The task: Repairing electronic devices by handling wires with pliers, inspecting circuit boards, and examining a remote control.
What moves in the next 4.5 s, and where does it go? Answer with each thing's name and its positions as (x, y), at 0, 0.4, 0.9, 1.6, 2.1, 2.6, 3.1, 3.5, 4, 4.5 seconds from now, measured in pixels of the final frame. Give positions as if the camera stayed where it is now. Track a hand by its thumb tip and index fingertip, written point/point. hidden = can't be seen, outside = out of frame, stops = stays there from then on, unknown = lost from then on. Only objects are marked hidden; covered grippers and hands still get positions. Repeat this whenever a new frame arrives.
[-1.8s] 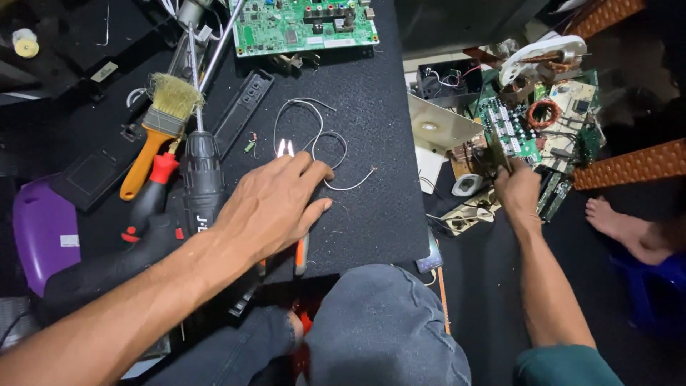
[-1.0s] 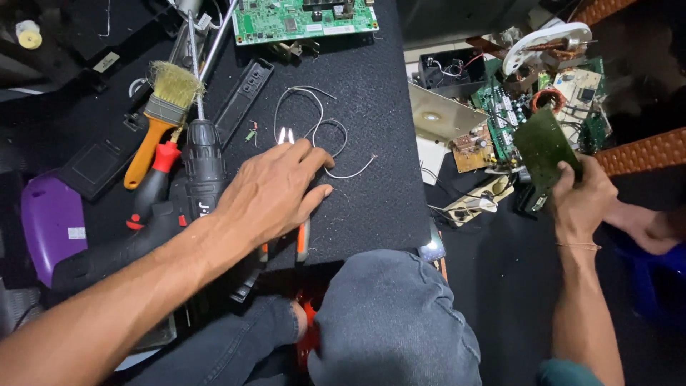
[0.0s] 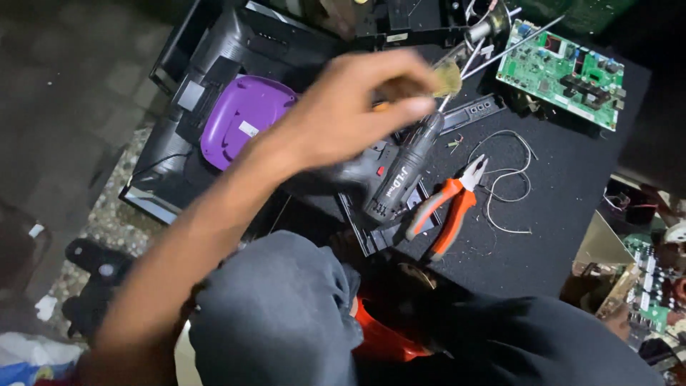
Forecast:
large green circuit board: (562, 74) (562, 74) (562, 74) (562, 74) (538, 38) (545, 39) (571, 56) (536, 54) (544, 57) (556, 57)
left hand: (428, 106)/(440, 95) (361, 114)/(367, 106) (403, 134)/(410, 121) (408, 134)/(405, 108) (403, 132)/(401, 112) (399, 129)/(401, 116) (398, 129)/(399, 117) (374, 80)/(380, 68) (447, 66)/(445, 62) (510, 60)/(484, 60)
right hand: (601, 221)/(650, 196) (657, 212)/(645, 209) (621, 166)/(618, 159) (624, 89)/(671, 62) (570, 85)/(566, 37) (602, 67)/(604, 29) (622, 115)/(629, 64) (538, 115)/(561, 68) (550, 117)/(579, 74) (559, 116)/(601, 73)

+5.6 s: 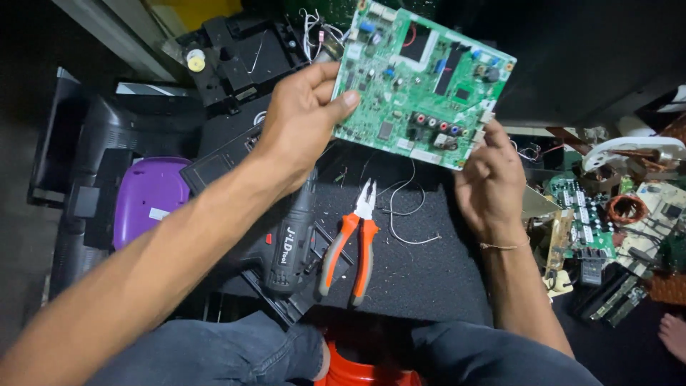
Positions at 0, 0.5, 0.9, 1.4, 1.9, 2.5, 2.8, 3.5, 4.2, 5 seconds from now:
large green circuit board: (422, 86) (402, 110) (401, 121) (404, 124) (406, 122) (403, 122) stops
left hand: (359, 98)/(361, 69) (349, 113)/(346, 102) (344, 122)/(344, 117) (342, 121)/(346, 118) (342, 131)/(328, 95) (344, 133)/(332, 96) (346, 139)/(337, 98) (345, 133)/(348, 117) (345, 132)/(348, 115) (341, 132)/(343, 127)
right hand: (467, 154)/(472, 116) (477, 137)/(465, 122) (457, 138)/(451, 118) (455, 139)/(449, 113) (451, 144)/(448, 117) (449, 142)/(453, 141) (451, 144)/(452, 137) (447, 144)/(449, 131) (448, 142)/(451, 138) (445, 144)/(455, 148)

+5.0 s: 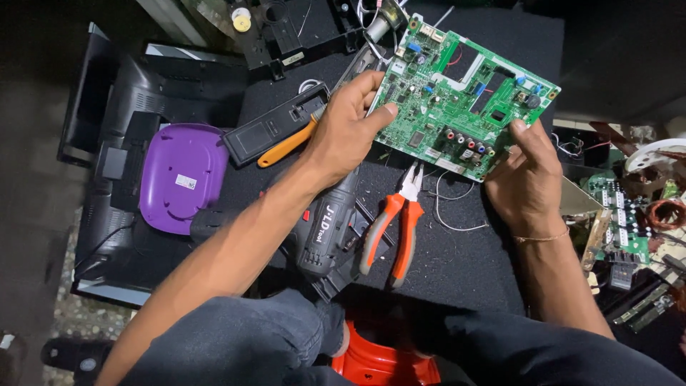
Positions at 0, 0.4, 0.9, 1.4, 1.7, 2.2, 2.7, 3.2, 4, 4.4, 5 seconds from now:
large green circuit board: (462, 98) (462, 98) (461, 98) (461, 99) (462, 99) (465, 98) (520, 75) (486, 69) (477, 61) (480, 60) (486, 63)
wide black remote-like casing: (275, 125) (275, 125) (275, 125) (275, 125) (275, 125) (275, 125) (275, 125) (275, 125) (291, 114) (273, 107) (276, 84)
left hand: (396, 104)/(400, 99) (400, 101)/(399, 98) (395, 97)/(389, 103) (397, 98)/(384, 106) (400, 100)/(391, 104) (400, 99)/(406, 96) (279, 23)/(312, 23) (328, 156)/(332, 155) (285, 134)/(269, 102) (279, 131)/(258, 105) (282, 101)/(263, 91)
right hand: (509, 125)/(519, 130) (509, 123)/(517, 127) (510, 122)/(511, 114) (510, 125)/(510, 116) (509, 124)/(518, 133) (516, 123)/(517, 119) (567, 124)/(553, 124) (514, 110)/(515, 136) (502, 106)/(474, 131) (499, 106)/(473, 128) (502, 109)/(487, 132)

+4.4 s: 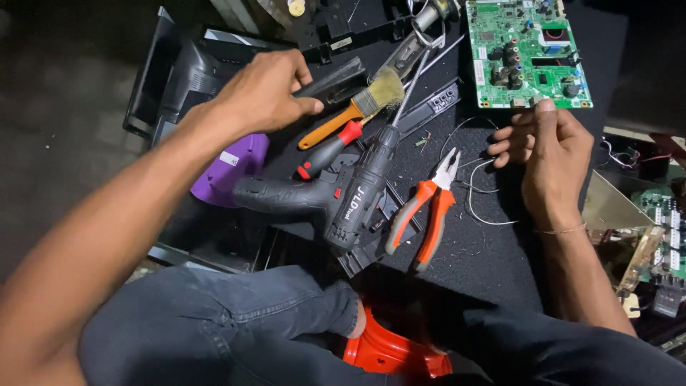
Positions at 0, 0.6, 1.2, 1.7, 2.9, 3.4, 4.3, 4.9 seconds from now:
large green circuit board: (527, 51) (532, 54) (545, 60) stops
wide black remote-like casing: (318, 87) (324, 64) (334, 84) (338, 82) (335, 91) stops
thin black plastic panel strip: (426, 110) (426, 110) (426, 110) (426, 110) (465, 86) (489, 62) (524, 78) (543, 61)
orange-handled paintbrush: (360, 105) (360, 105) (366, 110) (370, 107) (383, 124) stops
left hand: (322, 110)/(305, 86) (328, 82)/(311, 72) (339, 112)/(325, 81) (351, 101)/(336, 54) (440, 109)/(435, 96) (471, 90)/(463, 91) (541, 86)/(512, 69) (486, 82)/(481, 78)
right hand: (542, 99)/(513, 120) (546, 103)/(528, 126) (574, 107)/(574, 112) (577, 108)/(576, 111) (572, 112)/(576, 114) (569, 117)/(572, 117) (556, 95)/(498, 84) (559, 74)/(529, 42)

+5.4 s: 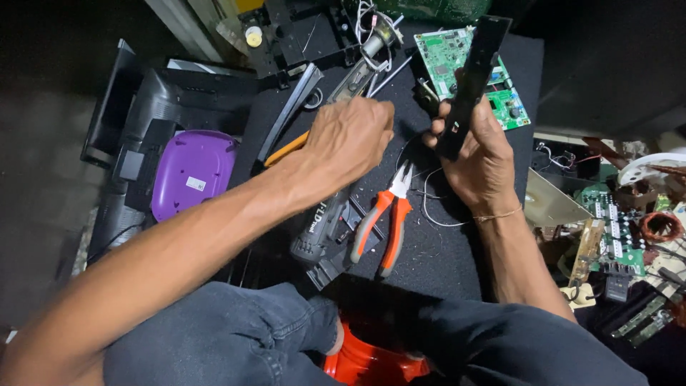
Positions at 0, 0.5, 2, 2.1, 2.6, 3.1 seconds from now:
thin black plastic panel strip: (473, 88) (452, 97) (462, 91) (464, 91) (463, 92) (467, 87)
left hand: (383, 130)/(375, 139) (445, 120)/(464, 84) (430, 123)/(451, 93) (428, 129)/(449, 99) (427, 138)/(432, 126) (440, 128)/(448, 112)
right hand: (477, 106)/(463, 84) (463, 113)/(444, 89) (458, 117)/(454, 86) (458, 118)/(457, 88) (462, 115)/(461, 86) (467, 110)/(456, 85)

